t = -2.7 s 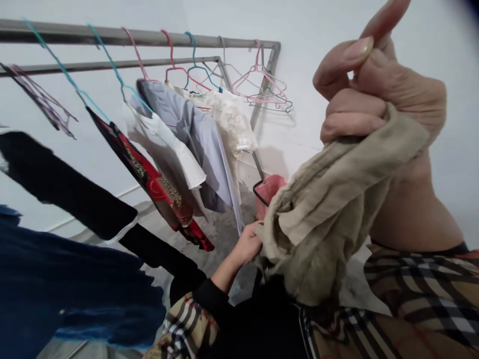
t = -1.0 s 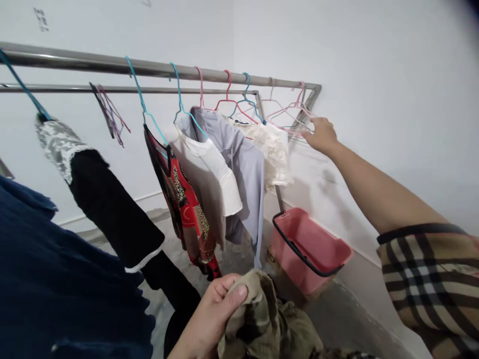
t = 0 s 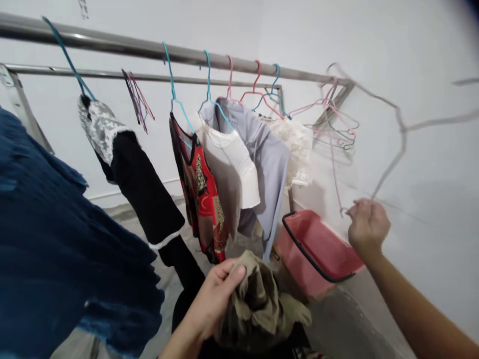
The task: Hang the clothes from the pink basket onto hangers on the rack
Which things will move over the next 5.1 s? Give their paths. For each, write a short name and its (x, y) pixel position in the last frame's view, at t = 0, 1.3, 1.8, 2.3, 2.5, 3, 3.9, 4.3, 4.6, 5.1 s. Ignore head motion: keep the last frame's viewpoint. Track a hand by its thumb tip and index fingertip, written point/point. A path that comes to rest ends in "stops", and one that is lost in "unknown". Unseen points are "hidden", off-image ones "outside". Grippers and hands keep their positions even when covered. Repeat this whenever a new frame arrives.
khaki shirt: (258, 304) (265, 318) (267, 315) (268, 290) (291, 315) (267, 305) (270, 301) stops
pale pink wire hanger: (374, 135) (340, 340) (329, 329) (324, 317) (321, 313) (297, 275) (274, 277) (266, 273) (270, 278) (276, 277)
left hand: (248, 266)/(254, 271) (253, 277)/(250, 268) (261, 281)/(259, 271) (299, 341)/(302, 325) (276, 303)/(283, 286) (247, 281)/(251, 271) (228, 289)/(231, 278) (226, 286)/(229, 277) (233, 293)/(236, 285) (238, 291)/(239, 284)
right hand: (357, 202)/(350, 203) (357, 345)/(339, 343) (331, 328)/(316, 329) unknown

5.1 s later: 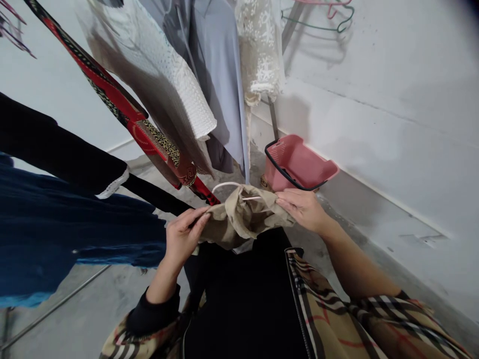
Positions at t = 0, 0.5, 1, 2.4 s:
left hand: (207, 214)/(210, 210) (199, 215)/(200, 214) (191, 208)/(190, 207) (225, 213)/(229, 206)
right hand: (277, 201)/(272, 203) (288, 201)/(281, 202) (282, 204)/(275, 205) (279, 204)/(274, 210)

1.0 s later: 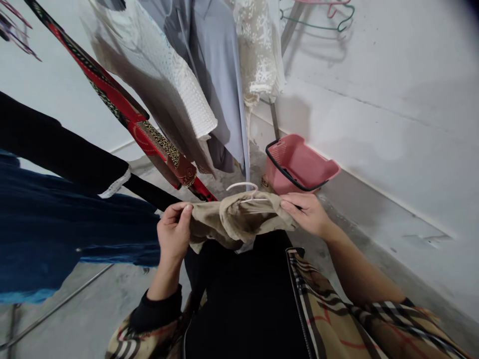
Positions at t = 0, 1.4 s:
left hand: (191, 208)/(190, 207) (225, 213)/(229, 206)

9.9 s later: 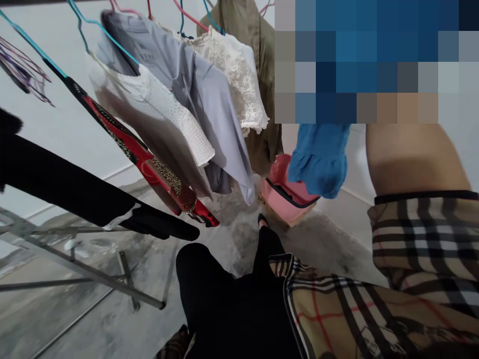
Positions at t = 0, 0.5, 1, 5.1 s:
black top with white lace: (71, 189) (47, 196) outside (290, 191)
red patterned top: (138, 160) (138, 160) (138, 160) (325, 115)
white knit short-sleeve top: (157, 130) (157, 130) (157, 130) (167, 136)

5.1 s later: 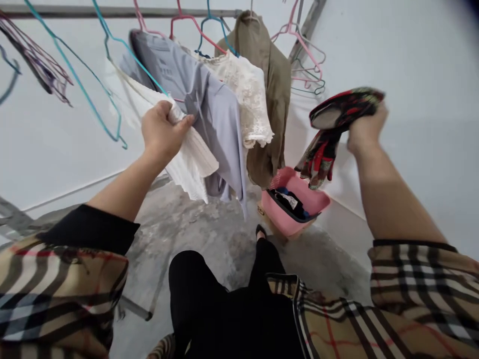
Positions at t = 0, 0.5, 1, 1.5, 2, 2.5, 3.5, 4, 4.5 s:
red patterned top: (329, 135) (290, 207) stops
white knit short-sleeve top: (176, 145) (177, 153) (177, 161) (160, 186) (135, 184) (127, 177) (130, 180) (127, 183) (141, 173)
left hand: (192, 120)/(170, 124) (188, 145)/(174, 150) (166, 104)/(164, 128) (145, 121)/(138, 147) (61, 110)/(96, 143) (81, 138)/(56, 162) (98, 133)/(95, 141) (103, 144)/(104, 155) (131, 145)/(119, 147)
right hand: (360, 107)/(346, 105) (274, 200)/(270, 192) (248, 222)/(240, 214) (246, 232)/(239, 225) (244, 236)/(238, 229) (241, 240)/(236, 233) (243, 243)/(237, 238) (243, 244)/(239, 238) (213, 210)/(203, 206)

